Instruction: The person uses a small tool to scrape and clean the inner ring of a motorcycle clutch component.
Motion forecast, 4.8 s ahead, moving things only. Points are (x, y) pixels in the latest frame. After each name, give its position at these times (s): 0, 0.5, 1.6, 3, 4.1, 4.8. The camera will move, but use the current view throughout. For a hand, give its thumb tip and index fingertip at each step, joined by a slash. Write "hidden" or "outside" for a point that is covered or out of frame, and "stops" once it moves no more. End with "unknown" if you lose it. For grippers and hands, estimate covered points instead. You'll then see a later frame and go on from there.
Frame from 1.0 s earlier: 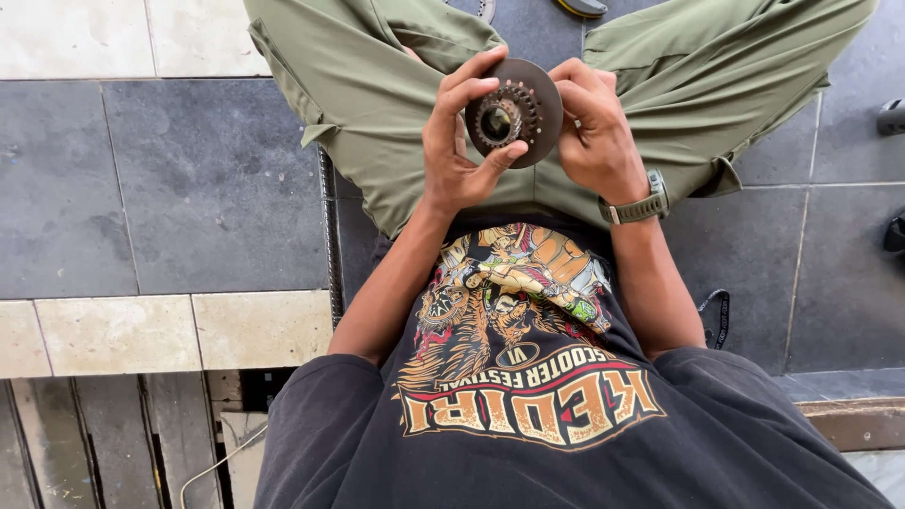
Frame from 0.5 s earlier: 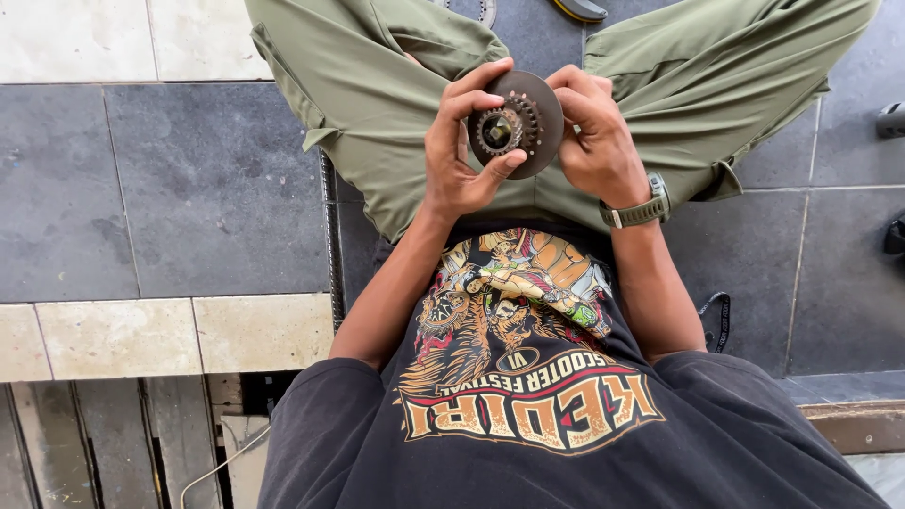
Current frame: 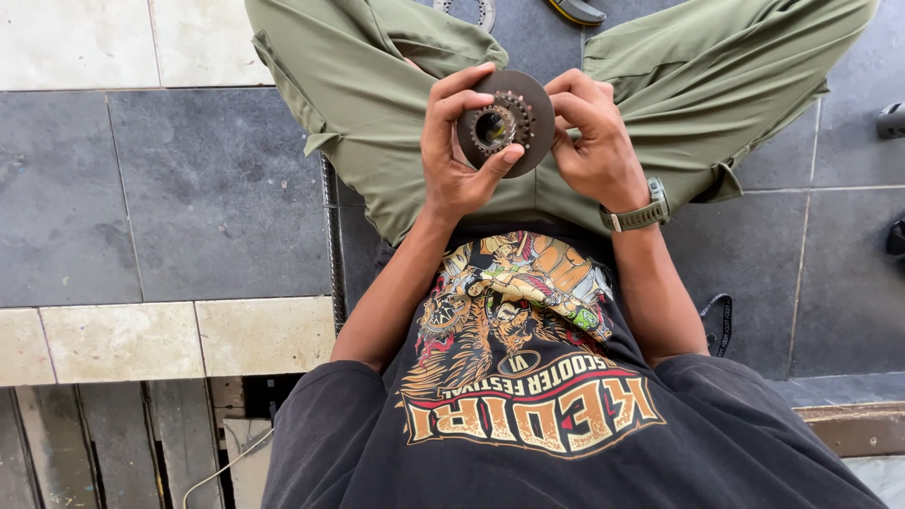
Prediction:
round toothed metal clutch hub: (505, 124) (498, 120) (536, 109) (530, 120) (531, 115) (537, 110)
small yellow scraping tool: hidden (553, 119) (533, 118) (526, 122) stops
left hand: (524, 148)/(491, 100) (525, 136)/(500, 91) (565, 140)/(530, 83) (563, 148)/(514, 104) (565, 139)/(514, 97) (556, 134)/(536, 74)
right hand: (544, 131)/(530, 117) (532, 129)/(525, 112) (548, 131)/(538, 103) (549, 142)/(533, 108) (540, 142)/(532, 109) (547, 139)/(539, 82)

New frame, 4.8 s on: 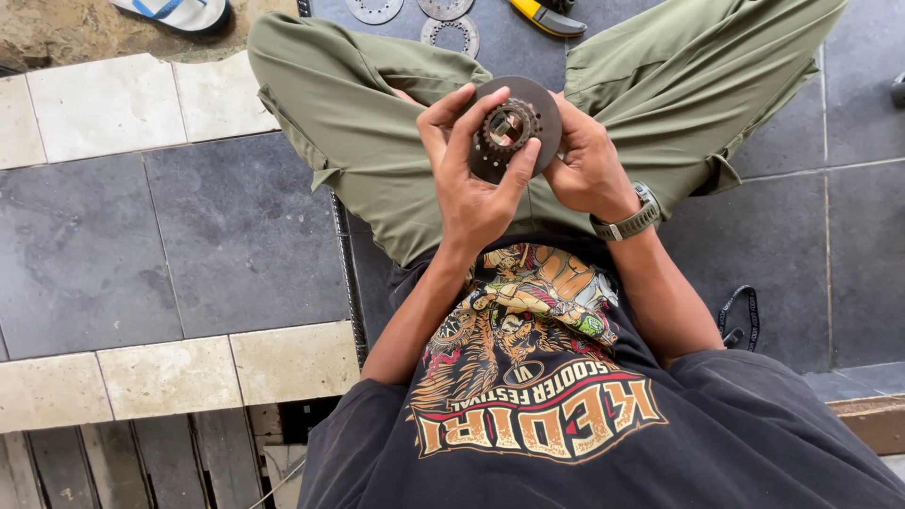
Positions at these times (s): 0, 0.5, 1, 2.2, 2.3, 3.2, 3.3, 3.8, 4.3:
round toothed metal clutch hub: (512, 129) (501, 131) (502, 134) (504, 140) (506, 142) (517, 148) (514, 152) (513, 155) (503, 155)
small yellow scraping tool: (507, 140) (507, 136) (505, 140) hidden hidden hidden hidden hidden (559, 136)
left hand: (535, 148)/(504, 97) (534, 150)/(491, 110) (535, 152)/(487, 115) (541, 160)/(492, 125) (541, 163)/(491, 129) (538, 189)/(508, 139) (536, 191)/(509, 141) (530, 191)/(505, 140) (506, 181)/(491, 126)
right hand: (533, 153)/(515, 102) (523, 148)/(510, 118) (528, 155)/(506, 112) (527, 158)/(508, 111) (527, 159)/(506, 116) (543, 158)/(527, 140) stops

